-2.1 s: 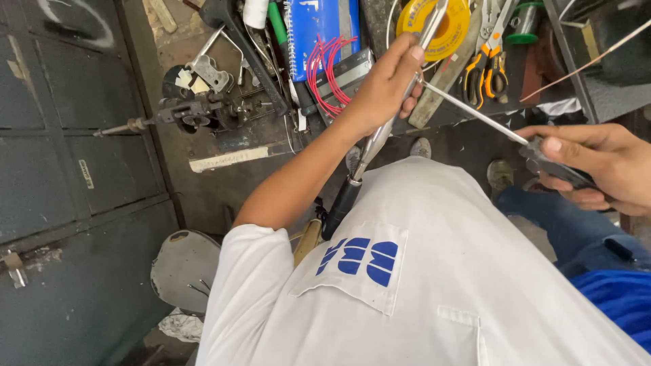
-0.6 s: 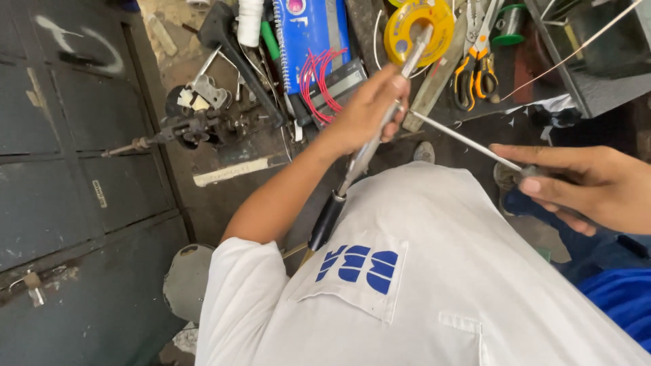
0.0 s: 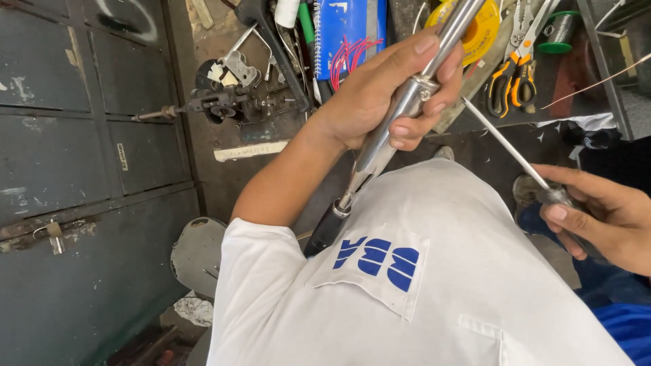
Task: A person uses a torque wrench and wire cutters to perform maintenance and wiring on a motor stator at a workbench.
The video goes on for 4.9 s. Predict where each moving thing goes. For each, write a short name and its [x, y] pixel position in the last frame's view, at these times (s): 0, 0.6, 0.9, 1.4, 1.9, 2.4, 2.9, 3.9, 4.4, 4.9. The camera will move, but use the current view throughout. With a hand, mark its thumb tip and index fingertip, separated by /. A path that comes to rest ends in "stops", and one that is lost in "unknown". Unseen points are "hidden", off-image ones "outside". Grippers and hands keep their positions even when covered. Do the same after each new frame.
large soldering iron with black handle: [384, 137] [399, 138] [397, 143] [402, 145] [418, 149] [432, 137] [431, 139] [415, 116] [393, 90] [349, 114]
long screwdriver with dark handle: [536, 178] [537, 187] [541, 180] [548, 170] [562, 192] [562, 178] [560, 178] [436, 144] [420, 128] [482, 132]
left hand: [431, 44]/[444, 82] [447, 65]/[447, 81] [451, 65]/[451, 81] [456, 55]/[452, 75] [481, 69]/[474, 86] [481, 91]/[475, 99] [484, 91]/[471, 104] [450, 106]/outside [387, 38]/[402, 3] [340, 35]/[387, 33]
right hand: [552, 213]/[532, 167] [555, 226]/[548, 187] [561, 221]/[554, 186] [584, 207]/[565, 172] [594, 222]/[560, 185] [575, 191]/[562, 168] [563, 189]/[561, 188] [422, 170]/[405, 132] [396, 149]/[406, 124] [511, 189]/[523, 137]

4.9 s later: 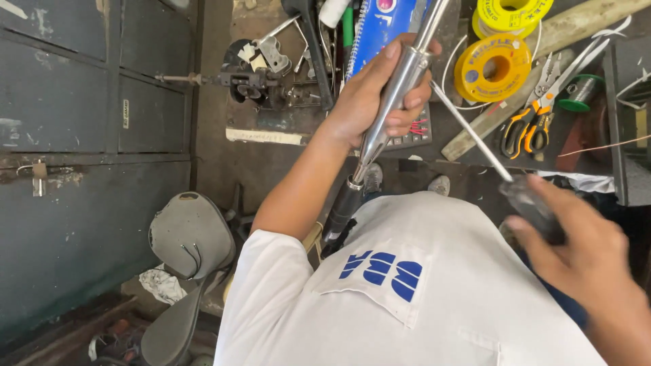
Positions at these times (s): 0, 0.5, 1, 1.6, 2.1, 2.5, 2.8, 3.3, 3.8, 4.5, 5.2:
large soldering iron with black handle: [384, 122] [394, 135] [402, 146] [394, 173] [391, 156] [387, 99] [392, 75] [436, 95] [452, 122] [491, 113] [475, 135]
long screwdriver with dark handle: [498, 168] [549, 194] [559, 203] [558, 201] [549, 202] [500, 174] [465, 125] [440, 129] stops
left hand: [397, 46]/[440, 55] [417, 77]/[453, 77] [429, 99]/[452, 89] [432, 124]/[439, 113] [428, 125]/[433, 102] [394, 66]/[411, 60] [393, 10]/outside [390, 13]/[425, 16] [406, 28]/[423, 30] [400, 140]/[406, 140] [388, 172]/[387, 167]
right hand: [514, 227]/[536, 181] [582, 246]/[588, 207] [596, 263]/[579, 219] [589, 251]/[598, 204] [581, 252]/[579, 197] [508, 212]/[516, 180] [462, 155]/[470, 122] [455, 153]/[439, 138] [463, 183]/[463, 176] [510, 171]/[493, 161] [489, 203]/[490, 194]

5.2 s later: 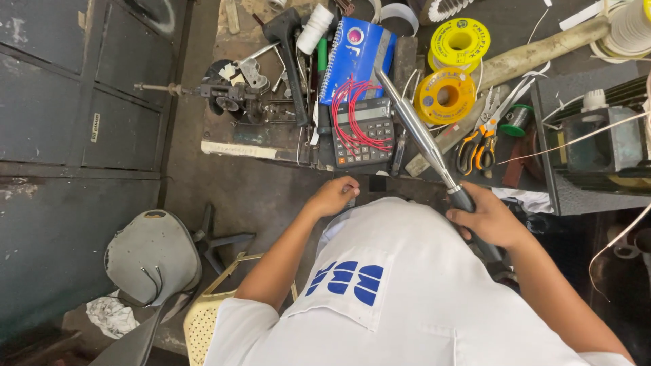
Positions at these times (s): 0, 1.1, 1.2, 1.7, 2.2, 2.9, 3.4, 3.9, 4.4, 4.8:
large soldering iron with black handle: [432, 156] [405, 134] [404, 131] [384, 140] [372, 121] [323, 135] [338, 172] [359, 173] [406, 172] [420, 181]
long screwdriver with dark handle: [402, 138] [402, 138] [402, 138] [402, 138] [402, 138] [402, 138] [428, 146] [462, 178] [549, 209] [563, 213]
left hand: [358, 191]/[358, 187] [398, 127]/[401, 108] [400, 133]/[401, 112] [367, 112]/[391, 89] [321, 70]/[323, 51] [345, 109]/[337, 96] [358, 137]/[348, 120] [366, 130]/[369, 136] [419, 139]/[428, 149] [449, 140]/[459, 148]
right hand: [447, 216]/[447, 209] [420, 183]/[422, 159] [415, 182]/[417, 156] [395, 187]/[389, 164] [413, 196]/[408, 154] [414, 151]/[419, 144] [442, 172]/[435, 149] [453, 205]/[447, 192] [486, 239]/[480, 216] [498, 247]/[494, 225]

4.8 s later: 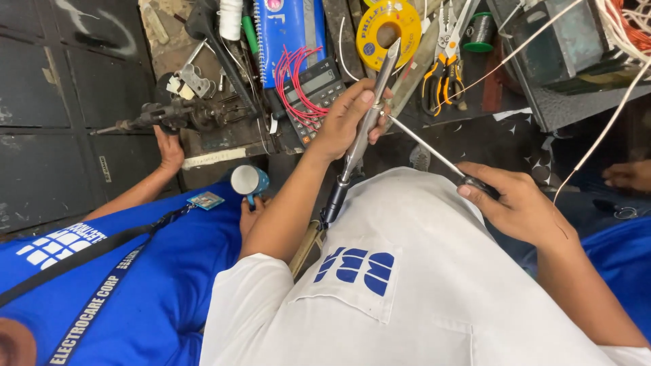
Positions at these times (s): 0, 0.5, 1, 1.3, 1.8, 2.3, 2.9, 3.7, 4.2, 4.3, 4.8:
large soldering iron with black handle: [357, 147] [350, 140] [341, 140] [339, 139] [339, 133] [341, 138] [333, 144] [349, 139] [350, 135] [347, 136] [346, 144]
long screwdriver with dark handle: [453, 168] [440, 157] [430, 152] [426, 145] [418, 142] [427, 149] [416, 152] [444, 147] [443, 152] [440, 149] [449, 176]
left hand: [372, 95]/[390, 99] [375, 90]/[385, 95] [376, 83]/[377, 96] [374, 78]/[377, 92] [372, 68]/[387, 66] [375, 74]/[384, 76] [364, 75]/[371, 81] [390, 75]/[393, 84] [390, 74]/[407, 62] [388, 72]/[406, 62] [390, 85]/[407, 80]
right hand: [463, 192]/[458, 167] [460, 187]/[447, 170] [468, 170]/[443, 179] [460, 177]/[449, 175] [457, 186]/[443, 154] [465, 185]/[460, 154] [458, 182]/[449, 157] [478, 184]/[458, 167] [472, 185]/[467, 165] [474, 179]/[465, 162] [487, 203]/[457, 178]

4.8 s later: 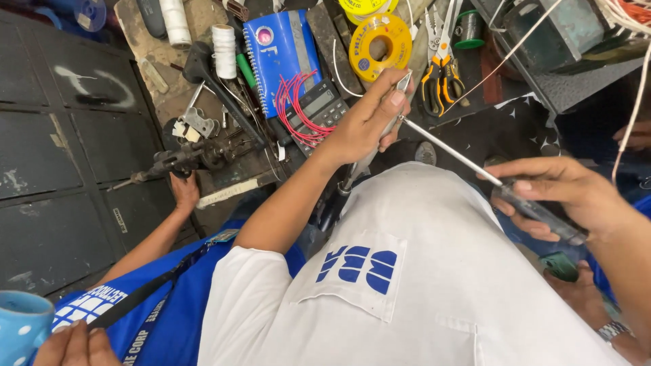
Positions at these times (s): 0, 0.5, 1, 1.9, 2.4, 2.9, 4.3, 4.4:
large soldering iron with black handle: [365, 160] [367, 147] [358, 151] [361, 148] [362, 140] [353, 143] [323, 149] [324, 150]
long screwdriver with dark handle: [491, 179] [489, 198] [478, 187] [495, 173] [495, 167] [441, 130] [438, 143] [441, 145]
left hand: [401, 96]/[415, 88] [421, 139]/[405, 125] [407, 120]/[392, 117] [393, 86]/[398, 112] [385, 81]/[391, 79] [398, 155]/[368, 89] [322, 70]/[334, 87] [323, 69]/[339, 87]
right hand: [518, 194]/[482, 174] [501, 208]/[496, 192] [510, 246]/[502, 177] [535, 197]/[519, 181] [519, 201]/[519, 164] [466, 165]/[462, 126] [463, 166]/[456, 141] [466, 171]/[462, 140]

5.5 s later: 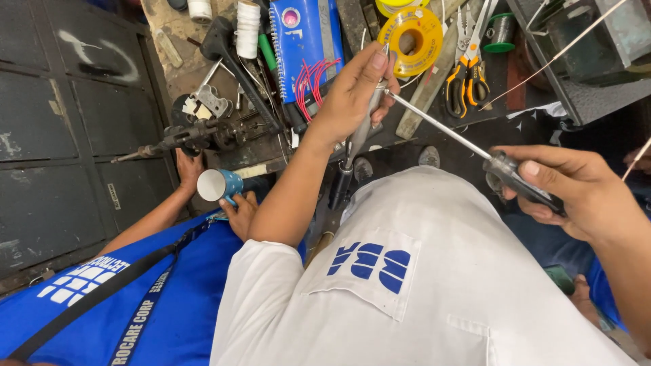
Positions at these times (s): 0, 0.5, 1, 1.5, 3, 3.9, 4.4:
large soldering iron with black handle: [359, 137] [369, 144] [383, 131] [387, 131] [382, 140] [387, 142] [379, 140]
long screwdriver with dark handle: [480, 153] [496, 154] [504, 155] [504, 157] [512, 168] [516, 169] [522, 154]
left hand: [384, 57]/[388, 78] [397, 60]/[401, 82] [401, 59]/[408, 63] [407, 60]/[424, 54] [409, 63]/[422, 71] [421, 64]/[429, 83] [419, 55]/[431, 69]
right hand: [523, 170]/[499, 151] [519, 182]/[520, 144] [523, 188]/[540, 146] [526, 186]/[533, 155] [548, 224]/[547, 170] [542, 200]/[543, 170] [549, 181]/[544, 159]

